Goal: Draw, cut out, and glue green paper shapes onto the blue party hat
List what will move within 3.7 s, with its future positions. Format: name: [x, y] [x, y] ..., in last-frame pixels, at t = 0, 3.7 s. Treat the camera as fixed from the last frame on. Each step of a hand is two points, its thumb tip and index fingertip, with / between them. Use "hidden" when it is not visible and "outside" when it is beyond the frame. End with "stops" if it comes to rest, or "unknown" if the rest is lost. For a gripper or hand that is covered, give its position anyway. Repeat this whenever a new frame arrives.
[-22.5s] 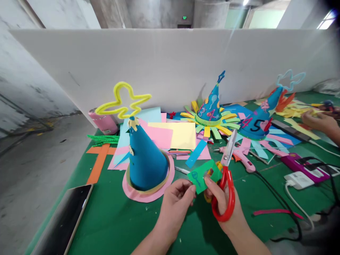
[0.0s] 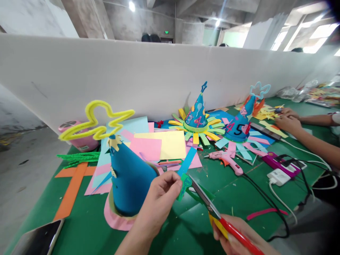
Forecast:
red and yellow scissors: [218, 216] [204, 206]
left hand: [183, 180]/[179, 190] [189, 180]/[186, 195]
right hand: [229, 239]/[218, 241] [203, 219]/[197, 227]

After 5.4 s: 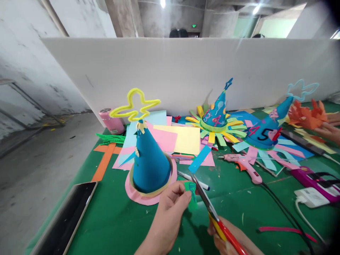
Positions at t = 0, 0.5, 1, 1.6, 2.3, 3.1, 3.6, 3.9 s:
red and yellow scissors: hidden hidden hidden [213, 221] [221, 193] [217, 191] [214, 191] [212, 207]
green paper with drawn shape: [191, 191] [189, 192] [189, 193] [188, 192] [199, 207] [193, 189] [188, 188] [184, 185]
left hand: [191, 190]/[184, 199] [190, 191]/[182, 199] [188, 191]/[182, 200] [190, 190]/[183, 198] [200, 203]/[196, 211] [200, 195]/[197, 192] [194, 190]/[193, 193] [188, 185]/[186, 190]

